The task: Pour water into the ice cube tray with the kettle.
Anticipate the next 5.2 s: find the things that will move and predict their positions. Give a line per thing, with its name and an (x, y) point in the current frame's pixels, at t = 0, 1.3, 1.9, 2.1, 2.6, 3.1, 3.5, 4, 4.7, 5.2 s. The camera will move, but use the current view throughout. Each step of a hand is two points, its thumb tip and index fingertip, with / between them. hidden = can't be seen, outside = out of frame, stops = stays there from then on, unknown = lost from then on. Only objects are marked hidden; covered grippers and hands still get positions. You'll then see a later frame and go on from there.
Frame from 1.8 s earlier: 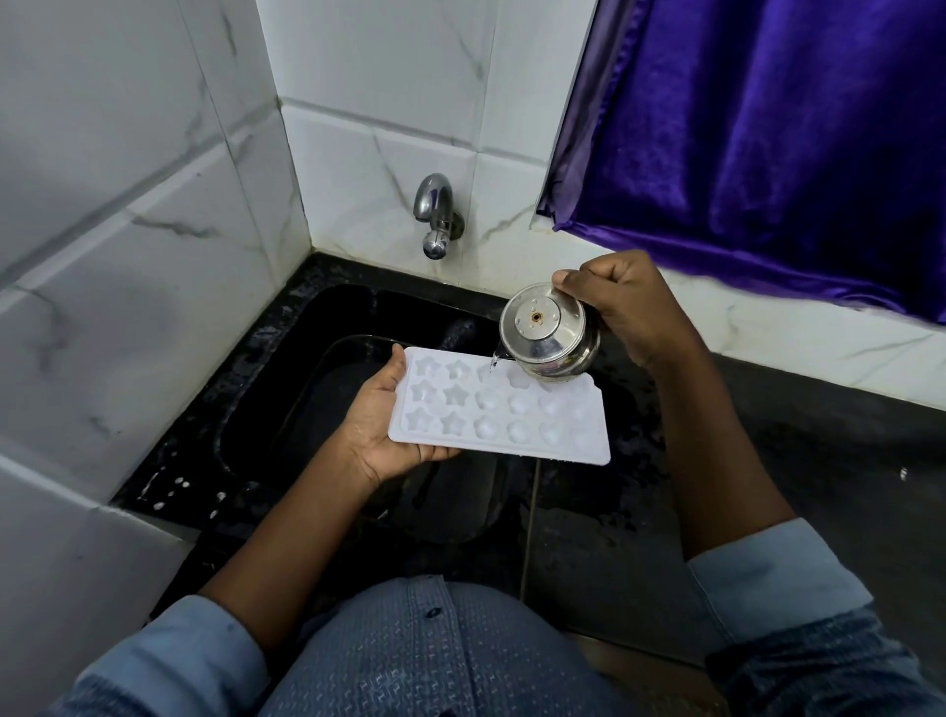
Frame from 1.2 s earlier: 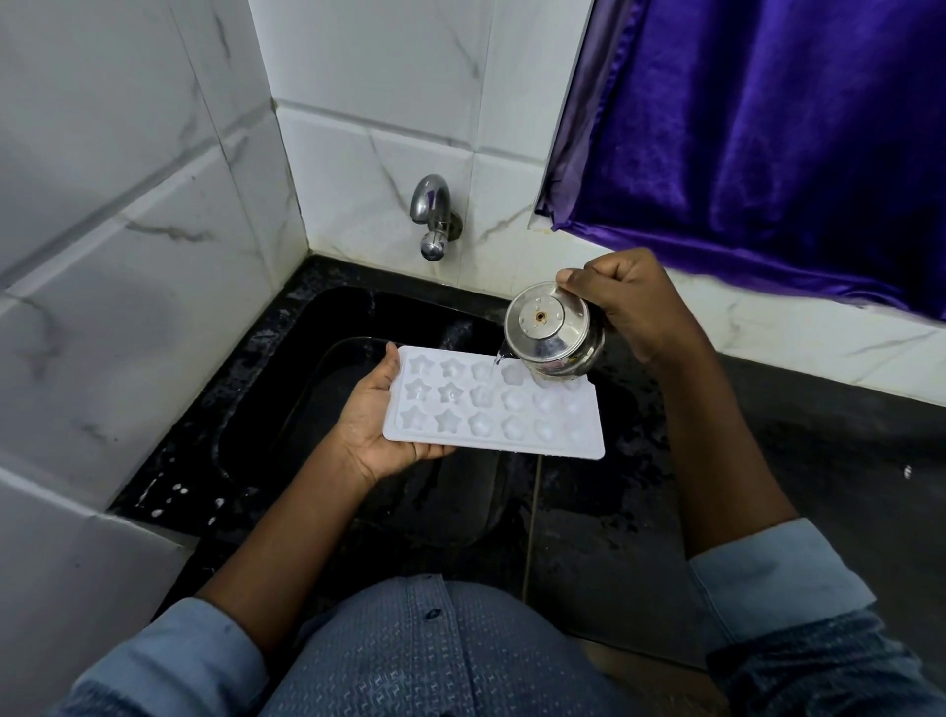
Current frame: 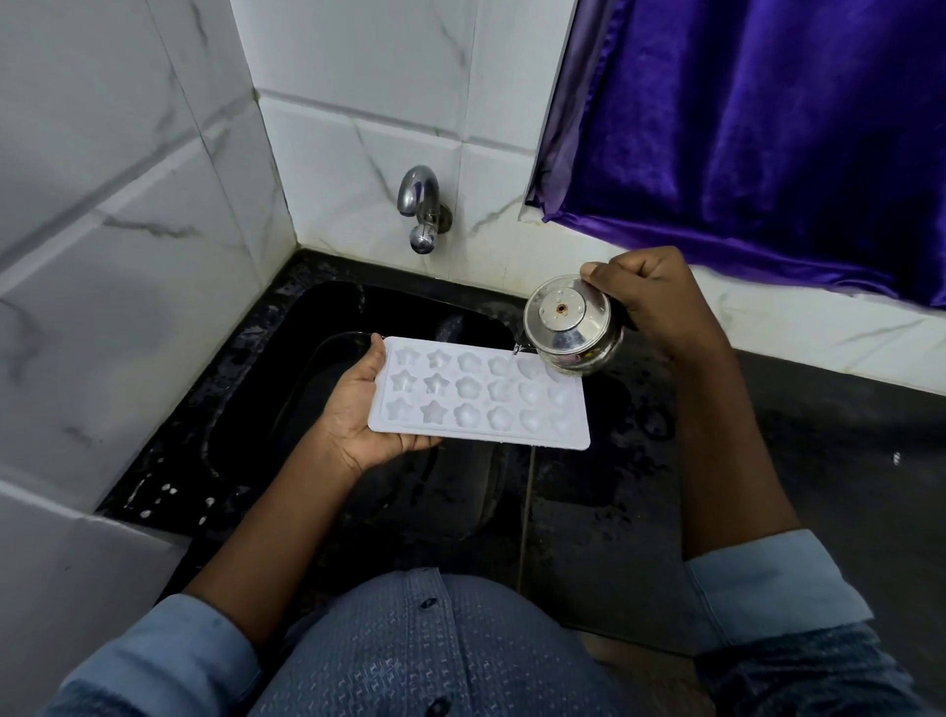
white ice cube tray: (480, 393) (466, 388) (470, 387) (471, 387) (470, 388) (466, 385) (461, 379) (460, 381) (468, 386) (467, 386)
small steel kettle: (573, 324) (595, 328) (612, 331) (621, 333) (628, 339) (626, 344) (622, 361) (613, 371) (598, 365) (593, 361)
left hand: (384, 336)/(446, 362) (368, 335)/(428, 358) (376, 336)/(438, 358) (376, 336)/(438, 358) (377, 336)/(438, 358) (370, 333)/(432, 354) (366, 331)/(429, 350) (365, 332)/(428, 353) (374, 333)/(440, 355) (373, 335)/(437, 357)
right hand: (580, 266)/(618, 309) (603, 274)/(632, 317) (623, 276)/(655, 320) (631, 278)/(664, 320) (638, 287)/(676, 328) (637, 290)/(674, 334) (632, 309)/(669, 350) (624, 321)/(661, 364) (608, 311)/(644, 355) (603, 305)/(638, 351)

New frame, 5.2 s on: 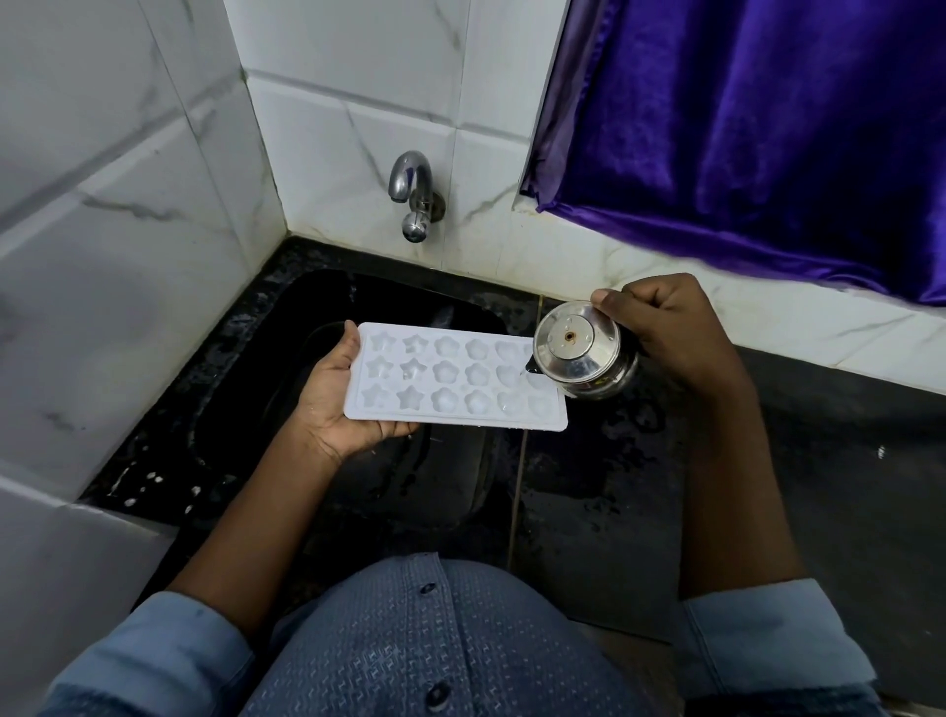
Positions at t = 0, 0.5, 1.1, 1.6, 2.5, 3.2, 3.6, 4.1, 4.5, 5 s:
white ice cube tray: (457, 375) (458, 378) (459, 380) (455, 382) (459, 387) (458, 392) (464, 391) (478, 395) stops
small steel kettle: (584, 350) (583, 347) (547, 349) (551, 347) (517, 357) (517, 355) (513, 354) (499, 356) stops
left hand: (362, 322)/(428, 346) (362, 323)/(425, 346) (359, 325)/(424, 347) (355, 328)/(418, 349) (361, 332)/(426, 356) (363, 336)/(434, 360) (364, 336)/(435, 362) (377, 336)/(445, 361) (376, 338)/(443, 363) (389, 340)/(452, 365)
right hand: (594, 294)/(629, 340) (594, 292)/(635, 337) (555, 293)/(600, 335) (561, 290)/(603, 334) (524, 298)/(561, 347) (525, 296)/(577, 341) (522, 295)/(572, 340) (502, 295)/(557, 340) stops

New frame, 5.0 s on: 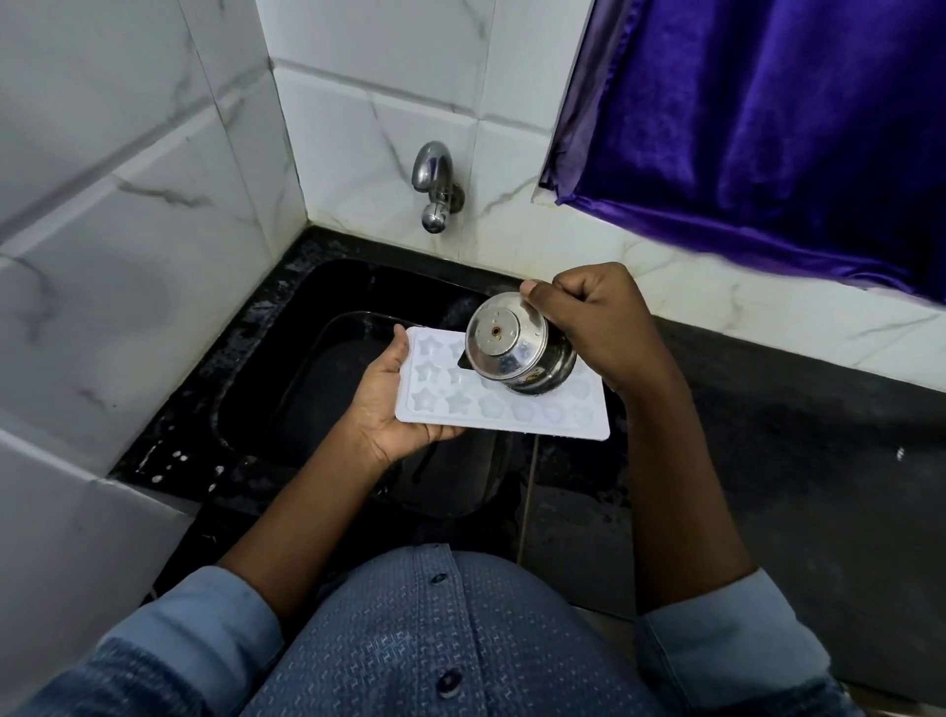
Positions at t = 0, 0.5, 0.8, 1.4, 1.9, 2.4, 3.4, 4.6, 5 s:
white ice cube tray: (503, 384) (505, 391) (503, 391) (501, 390) (497, 392) (496, 392) (535, 385) (540, 405) (522, 411)
small steel kettle: (517, 343) (494, 344) (495, 344) (490, 341) (542, 321) (652, 314) (620, 339) (608, 356) (608, 356)
left hand: (410, 326)/(470, 353) (412, 328)/(473, 353) (414, 329)/(475, 353) (410, 328)/(472, 354) (404, 334)/(464, 361) (407, 337)/(464, 361) (457, 333)/(511, 351) (456, 349)/(513, 365) (423, 368)/(484, 380)
right hand: (526, 283)/(572, 330) (499, 282)/(547, 328) (500, 282)/(549, 328) (502, 280)/(547, 329) (580, 272)/(591, 319) (698, 286)/(706, 311) (658, 318)/(662, 344) (637, 365)/(596, 382) (608, 364)/(573, 373)

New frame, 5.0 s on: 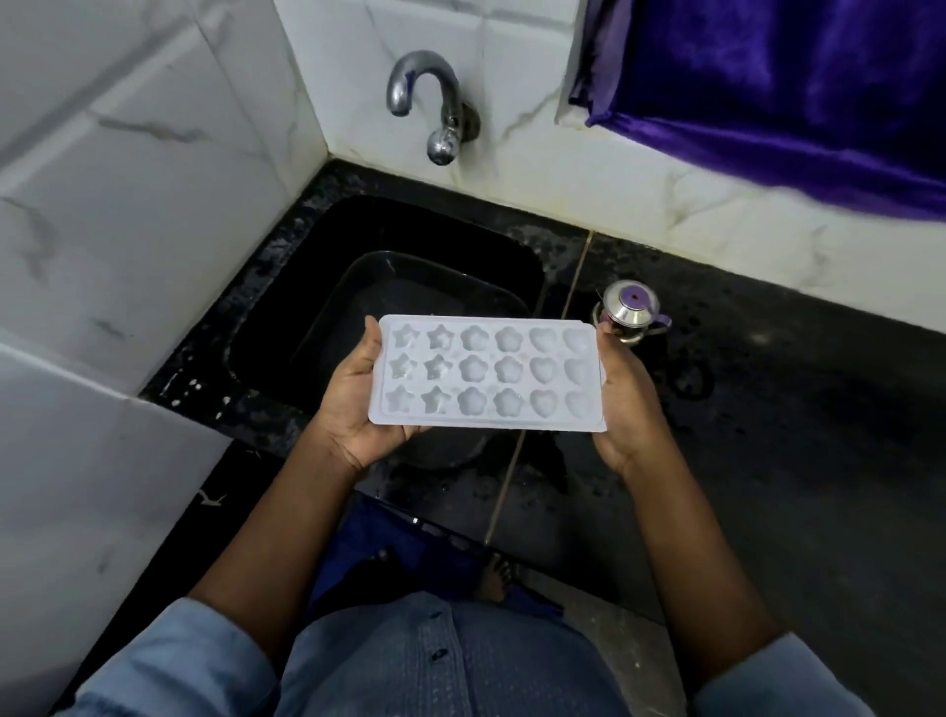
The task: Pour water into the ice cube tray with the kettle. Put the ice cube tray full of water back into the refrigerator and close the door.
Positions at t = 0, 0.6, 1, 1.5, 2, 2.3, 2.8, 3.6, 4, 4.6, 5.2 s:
white ice cube tray: (489, 373) (321, 447) (152, 601) outside outside outside hidden hidden hidden hidden hidden
left hand: (378, 320)/(450, 336) (170, 429)/(276, 414) outside/(115, 560) outside outside outside unknown
right hand: (595, 326)/(560, 334) (430, 343)/(398, 368) (265, 435)/(250, 465) (38, 594)/(53, 634) outside outside outside unknown

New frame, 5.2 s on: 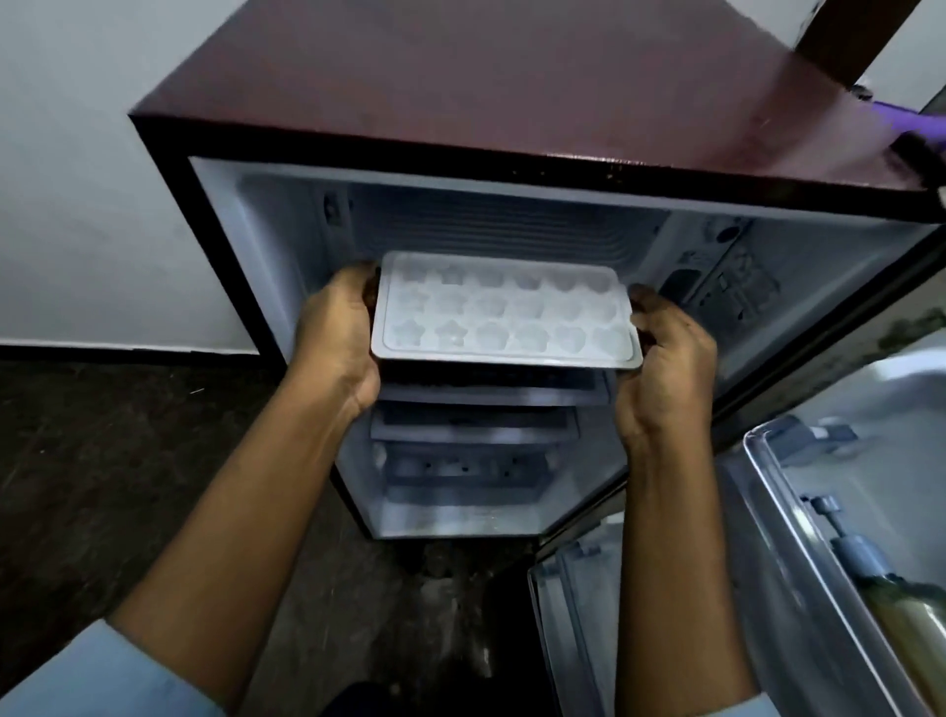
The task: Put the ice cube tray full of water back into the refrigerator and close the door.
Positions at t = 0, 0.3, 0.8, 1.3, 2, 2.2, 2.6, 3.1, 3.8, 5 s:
white ice cube tray: (506, 309) (500, 262) (495, 246) (492, 242) (493, 210) (492, 205) hidden hidden hidden hidden
maroon refrigerator door: (828, 562) (828, 562) (828, 562) (828, 562) (828, 562) (828, 562) (828, 562) (828, 562) (828, 562) outside
left hand: (384, 270)/(411, 283) (405, 224)/(425, 243) (421, 198)/(435, 208) (475, 307)/(464, 252) (484, 265)/(472, 208) (485, 272)/(470, 215) (484, 335)/(462, 258) (481, 463)/(454, 358) (699, 642)/(745, 450) unknown
right hand: (628, 326)/(619, 300) (601, 264)/(615, 279) (573, 223)/(573, 217) (537, 311)/(560, 253) (517, 259)/(553, 209) (516, 266)/(555, 217) (504, 311)/(546, 269) (515, 445)/(580, 377) outside unknown

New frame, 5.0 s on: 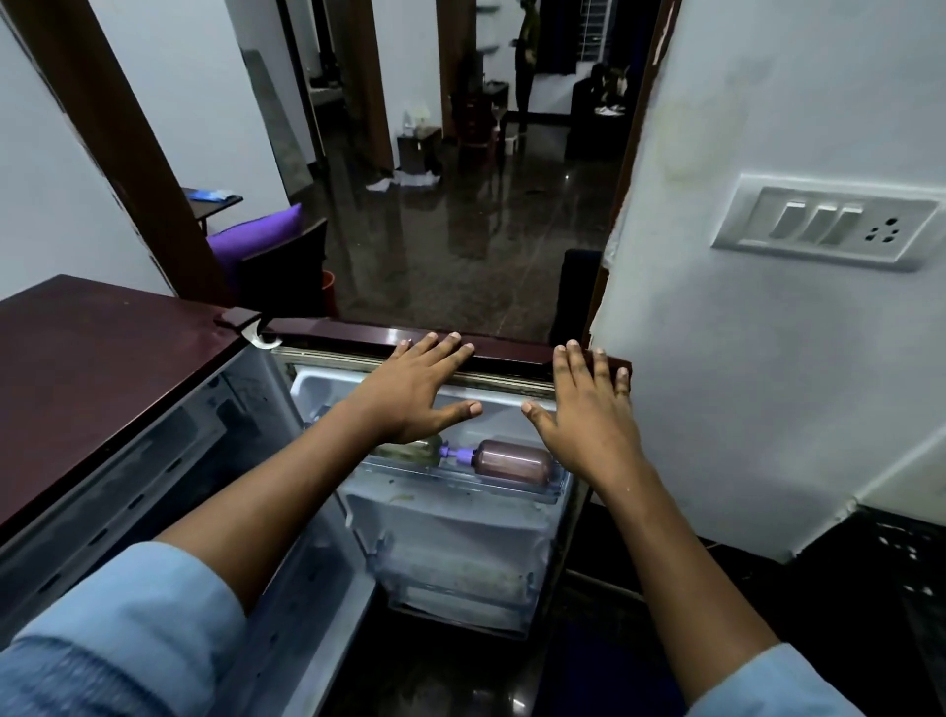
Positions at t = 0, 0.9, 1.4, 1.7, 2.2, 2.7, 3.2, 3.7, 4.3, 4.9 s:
maroon refrigerator door: (443, 473) (414, 520) (367, 543) (329, 557) (269, 568) (223, 568) (127, 592) (140, 580) (126, 566) (128, 572)
left hand: (481, 405)/(470, 342) (414, 438)/(419, 404) (392, 460)/(397, 419) (350, 480)/(351, 432) (105, 637)/(89, 568) outside outside outside outside outside
right hand: (527, 396)/(565, 343) (457, 571)/(499, 452) (393, 698)/(395, 536) outside/(307, 605) outside/(157, 675) outside/(86, 693) outside/(32, 689) outside outside (24, 714)/outside

